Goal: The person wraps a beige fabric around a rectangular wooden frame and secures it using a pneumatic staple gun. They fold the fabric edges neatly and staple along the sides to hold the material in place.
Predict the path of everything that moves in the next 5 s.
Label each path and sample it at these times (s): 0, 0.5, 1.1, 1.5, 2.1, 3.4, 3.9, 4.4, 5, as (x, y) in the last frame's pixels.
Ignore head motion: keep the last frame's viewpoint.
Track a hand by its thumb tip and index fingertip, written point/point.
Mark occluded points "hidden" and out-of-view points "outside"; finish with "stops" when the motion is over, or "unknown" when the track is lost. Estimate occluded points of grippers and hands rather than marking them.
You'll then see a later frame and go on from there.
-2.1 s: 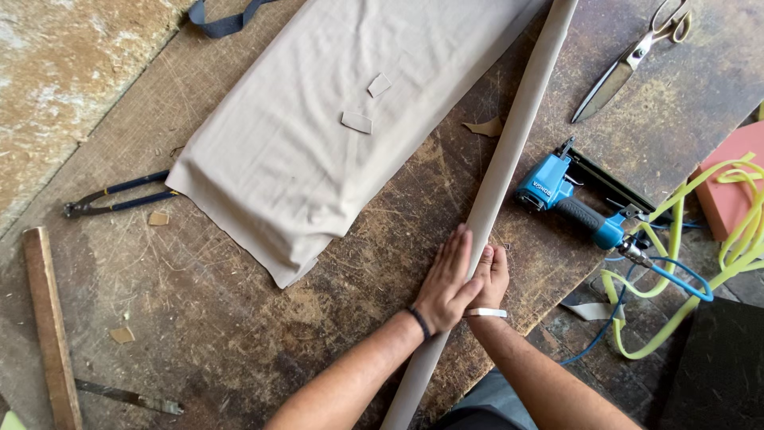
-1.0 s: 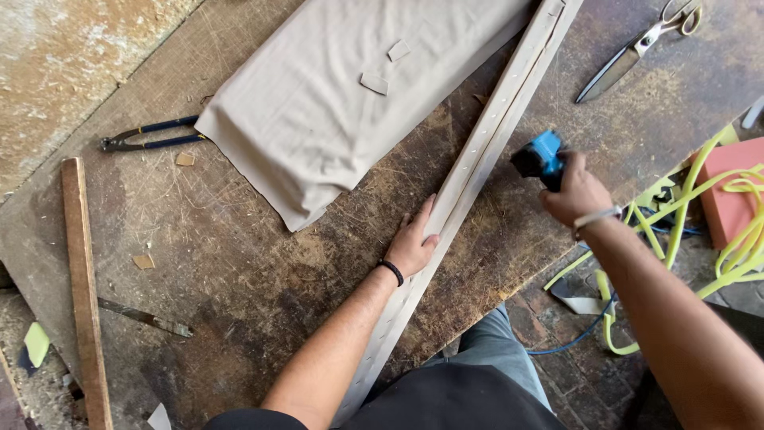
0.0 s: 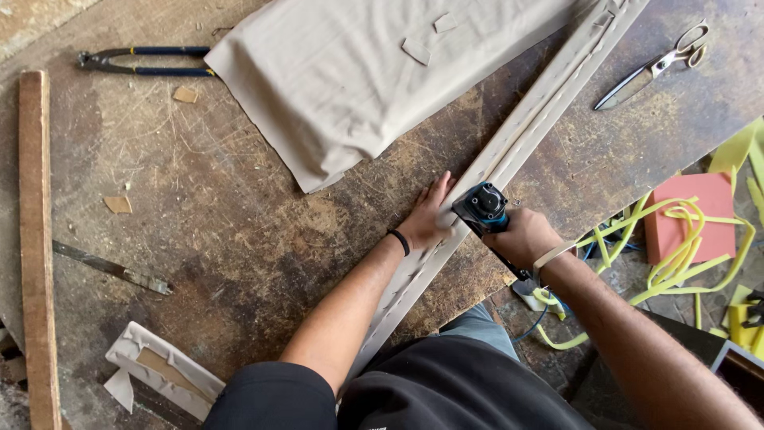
U-shaped frame upholstered in beige: (439, 248) (434, 257) (438, 258) (495, 227) (519, 191) outside outside outside outside
blue pneumatic staple gun: (489, 217) (478, 233) (564, 221) (571, 185) (566, 149) outside stops
left hand: (456, 233)/(447, 167) (437, 184)/(448, 170) (429, 287)/(407, 252) (399, 271)/(393, 245) (408, 261)/(381, 226) (512, 190)/(529, 141) outside outside outside
right hand: (487, 239)/(499, 242) (476, 255)/(486, 255) (555, 233)/(545, 224) (575, 208)/(586, 187) (577, 164)/(574, 151) (740, 190)/outside outside outside outside

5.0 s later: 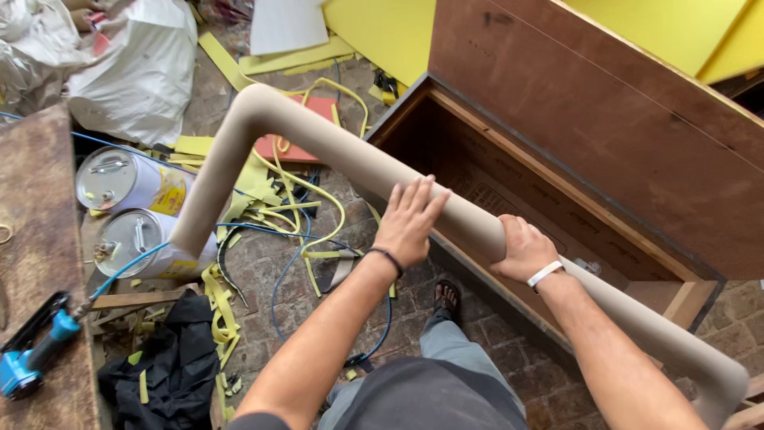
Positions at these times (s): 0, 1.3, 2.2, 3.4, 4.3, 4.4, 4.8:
U-shaped frame upholstered in beige: (483, 233) (494, 278) (395, 207) hidden hidden hidden hidden
blue pneumatic staple gun: (36, 346) (36, 346) (36, 346) outside outside stops
left hand: (420, 228)/(445, 188) (327, 370)/(329, 352) (279, 407)/(271, 394) outside outside outside outside
right hand: (491, 270)/(499, 222) (483, 298)/(497, 267) (286, 354)/(282, 338) (116, 397)/(102, 402) outside outside/(45, 413) outside/(43, 401)

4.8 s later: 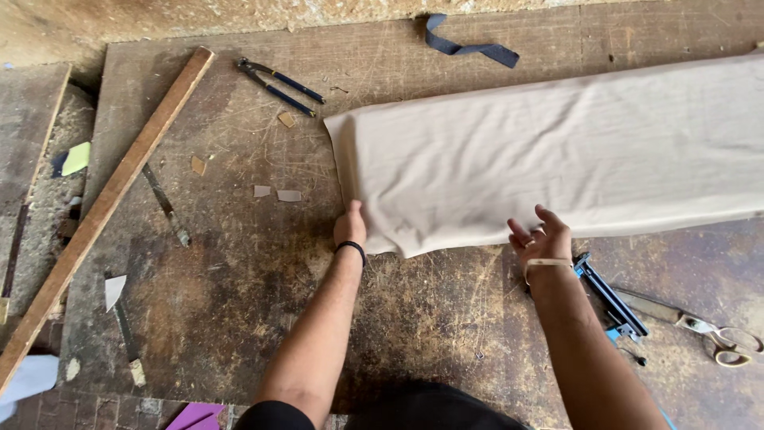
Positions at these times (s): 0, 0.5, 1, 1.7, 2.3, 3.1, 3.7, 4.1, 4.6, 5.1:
large beige fabric sheet: (573, 155) (587, 165) (528, 272) (468, 273) (410, 288) (467, 276) (488, 257) (535, 240) (576, 216) (587, 198)
left hand: (358, 199)/(359, 212) (370, 223)/(369, 241) (235, 281)/(247, 286) (213, 314)/(216, 315) (166, 303)/(171, 302) (246, 359)/(233, 361) (501, 268)/(495, 228) (562, 267)/(561, 226) (571, 267)/(570, 227) (572, 267)/(572, 229)
right hand: (538, 210)/(542, 226) (615, 195)/(602, 191) (473, 321)/(462, 311) (534, 338)/(542, 334) (554, 302)/(555, 306) (566, 334)/(563, 338) (751, 310)/(747, 301) (747, 297)/(751, 301) (709, 141)/(696, 163) (706, 119)/(706, 121)

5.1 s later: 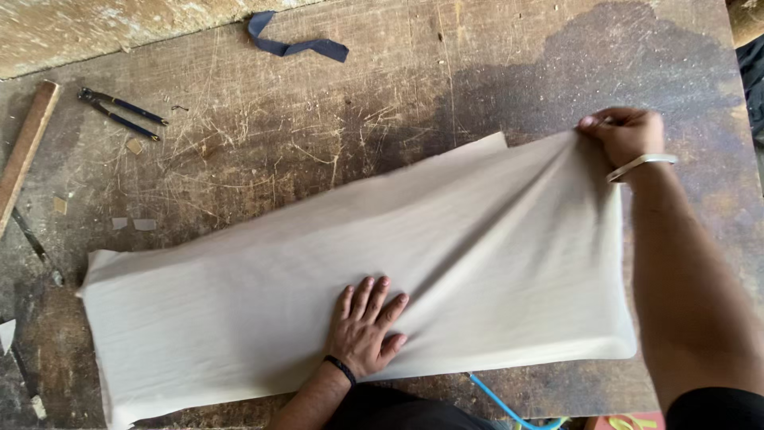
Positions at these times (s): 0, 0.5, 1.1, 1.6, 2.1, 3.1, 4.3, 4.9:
blue pneumatic staple gun: hidden hidden hidden hidden hidden (484, 310) (626, 240) (626, 240)
large beige fabric sheet: (370, 287) (374, 286) (355, 306) (361, 301) (335, 332) (255, 374) outside (267, 391)
rectangular board padded with yellow foam: hidden hidden hidden hidden hidden (249, 307) (255, 342) (256, 329)
left hand: (404, 335)/(402, 293) (391, 318)/(392, 279) (420, 348)/(435, 311) (355, 227)/(333, 214) (277, 273)/(243, 242) (202, 390)/(201, 351) (425, 266)/(421, 237) (457, 249)/(454, 243)
right hand: (584, 124)/(587, 124) (427, 325)/(421, 307) (474, 199)/(493, 168) (567, 257)/(609, 244) (564, 264)/(589, 275) (435, 345)/(447, 317) (470, 229)/(486, 221) (488, 224)/(491, 215)

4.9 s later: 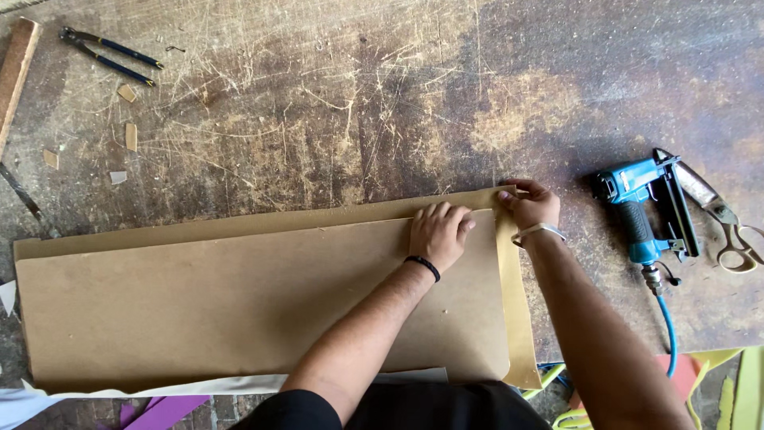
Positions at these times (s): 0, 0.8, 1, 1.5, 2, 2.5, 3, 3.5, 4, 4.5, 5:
blue pneumatic staple gun: (642, 205) (642, 205) (638, 198) (548, 229) (538, 232) (540, 261) (425, 291) (424, 291) (391, 275) (368, 273) (318, 277)
large beige fabric sheet: (281, 382) (483, 215) (490, 216) (483, 211) (479, 212) (228, 411) stops
left hand: (471, 221)/(467, 215) (469, 256)/(488, 224) (474, 261)/(486, 226) (479, 257)/(486, 233) (480, 254)/(486, 236) (350, 269)/(351, 263) (319, 273)/(319, 272) (196, 249)/(184, 224) (290, 346)/(274, 295) (294, 347)/(265, 293) (214, 333)/(233, 309)
right hand: (503, 194)/(506, 184) (498, 256)/(490, 245) (600, 219)/(650, 199) (551, 260)/(562, 253) (542, 259)/(556, 254) (512, 293)/(504, 272) (347, 346)/(351, 309) (342, 344)/(346, 304) (324, 326)/(323, 289) (327, 321)/(312, 293) (261, 326)/(245, 303)

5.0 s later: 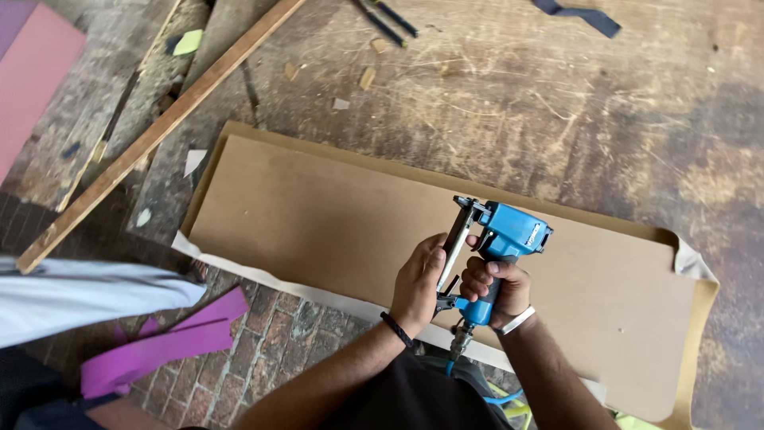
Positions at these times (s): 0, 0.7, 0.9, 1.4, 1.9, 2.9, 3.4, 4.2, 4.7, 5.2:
blue pneumatic staple gun: (489, 253) (449, 276) (444, 278) (447, 266) (334, 235) (292, 222) (328, 180) (317, 156) (363, 124) (363, 124)
large beige fabric sheet: (364, 311) (407, 336) (408, 340) (407, 341) (407, 341) (334, 191) (335, 199) (342, 195) (356, 207) (347, 214)
left hand: (444, 252)/(451, 242) (476, 212)/(476, 203) (505, 216)/(502, 210) (382, 165)/(385, 166) (207, 150)/(193, 131) (284, 160)/(283, 162) (287, 195)/(289, 186) (293, 197)/(295, 188) (299, 176)/(299, 178) (300, 186)/(306, 176)
right hand: (493, 264)/(470, 241) (449, 296)/(460, 287) (449, 298)/(458, 288) (446, 287)/(452, 273) (334, 257)/(345, 244) (294, 235)/(299, 226) (333, 192)/(341, 182) (324, 166)/(333, 157) (334, 147)/(328, 125) (292, 164)/(281, 159)

